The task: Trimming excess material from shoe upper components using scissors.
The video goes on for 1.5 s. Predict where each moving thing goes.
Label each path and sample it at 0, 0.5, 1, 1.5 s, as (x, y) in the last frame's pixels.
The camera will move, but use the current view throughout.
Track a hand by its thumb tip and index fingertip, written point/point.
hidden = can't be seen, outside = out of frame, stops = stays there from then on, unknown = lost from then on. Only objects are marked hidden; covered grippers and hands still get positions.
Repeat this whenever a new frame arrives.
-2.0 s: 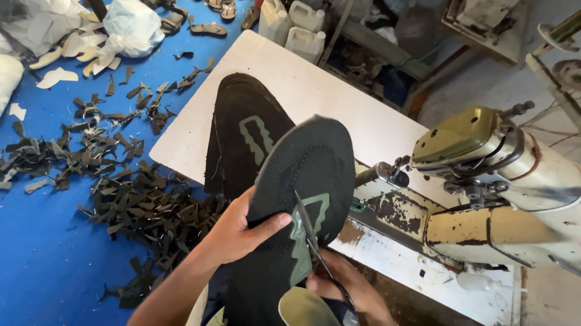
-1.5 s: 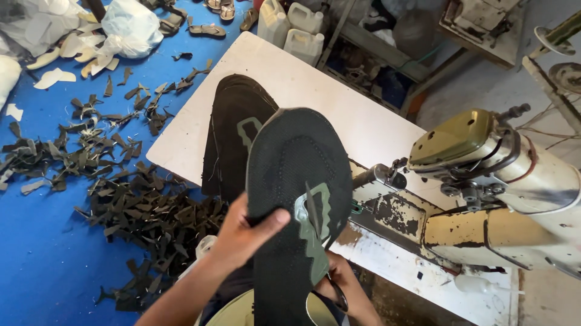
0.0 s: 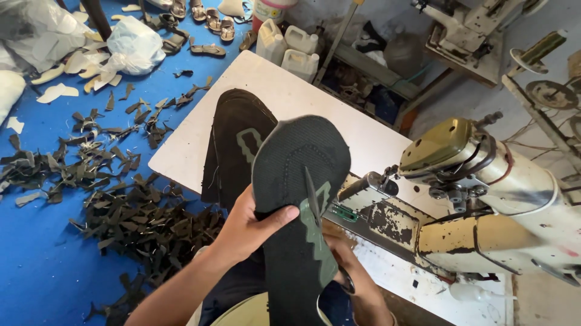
black shoe upper with green trim: (300, 210) (314, 210) (311, 214) (306, 221)
left hand: (293, 211)/(294, 193) (282, 216)/(287, 179) (280, 237)/(282, 202) (284, 245)/(286, 216)

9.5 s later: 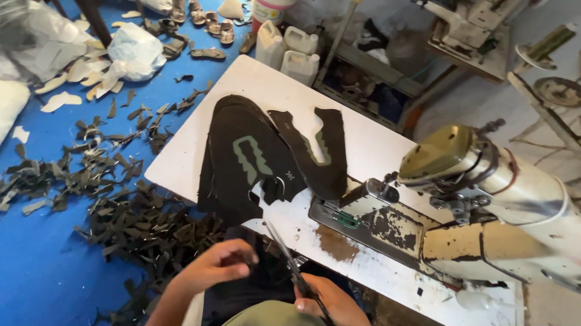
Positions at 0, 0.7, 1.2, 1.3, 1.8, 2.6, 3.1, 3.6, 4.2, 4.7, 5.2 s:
metal scissors with black handles: (294, 270) (303, 272) (299, 265) (304, 261) (295, 233) (297, 212) (301, 223) (292, 241) (285, 252) (288, 253) (295, 254)
black shoe upper with green trim: (250, 158) (244, 158) (255, 167) (247, 164) (236, 176) (240, 181) (254, 188) (247, 194) (248, 201) (254, 215) (260, 218)
left hand: (244, 268)/(253, 256) (244, 181)/(206, 155) (251, 180)/(249, 170) (240, 179)/(241, 168) (243, 213)/(239, 191) (259, 229)/(260, 224) (260, 228)/(261, 221) (238, 218)/(241, 202) (239, 217)/(238, 195) (245, 231)/(248, 207) (255, 240)/(256, 215)
right hand: (296, 300)/(301, 299) (304, 290)/(303, 301) (294, 290)/(296, 294) (297, 287)/(299, 291) (292, 288)/(287, 270) (304, 286)/(307, 258) (301, 271)/(290, 246) (290, 282)/(293, 282) (282, 288)/(289, 297) (285, 291)/(296, 295) (289, 291)/(292, 290)

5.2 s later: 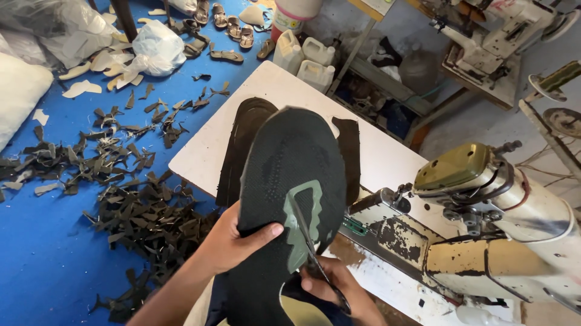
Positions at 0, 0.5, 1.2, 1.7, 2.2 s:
metal scissors with black handles: (310, 249) (314, 248) (309, 249) (314, 228) (313, 242)
left hand: (279, 230)/(281, 207) (279, 227)/(280, 208) (276, 226)/(280, 200) (287, 225)/(287, 204) (281, 211)/(283, 185)
right hand: (304, 283)/(306, 284) (304, 282)/(313, 296) (303, 283)/(304, 287) (310, 282)/(296, 267) (314, 278)/(307, 275)

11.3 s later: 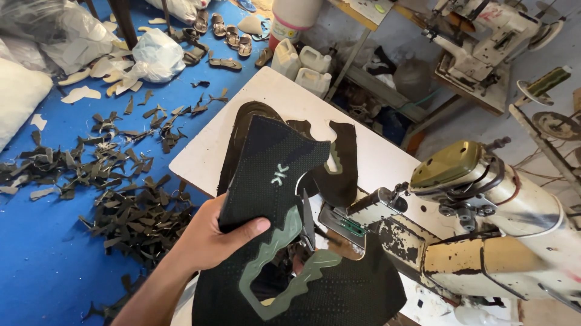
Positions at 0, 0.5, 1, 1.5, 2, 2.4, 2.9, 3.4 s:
metal scissors with black handles: hidden hidden (287, 228) (260, 223) (299, 261) (309, 263) stops
black shoe upper with green trim: (277, 249) (277, 250) (270, 247) (237, 236) (149, 197) (157, 216) stops
left hand: (263, 225)/(265, 209) (261, 224)/(262, 212) (256, 225)/(257, 210) (217, 222)/(209, 207) (118, 189)/(67, 189) (217, 173)/(186, 169) (250, 183)/(222, 163) (242, 176)/(211, 152)

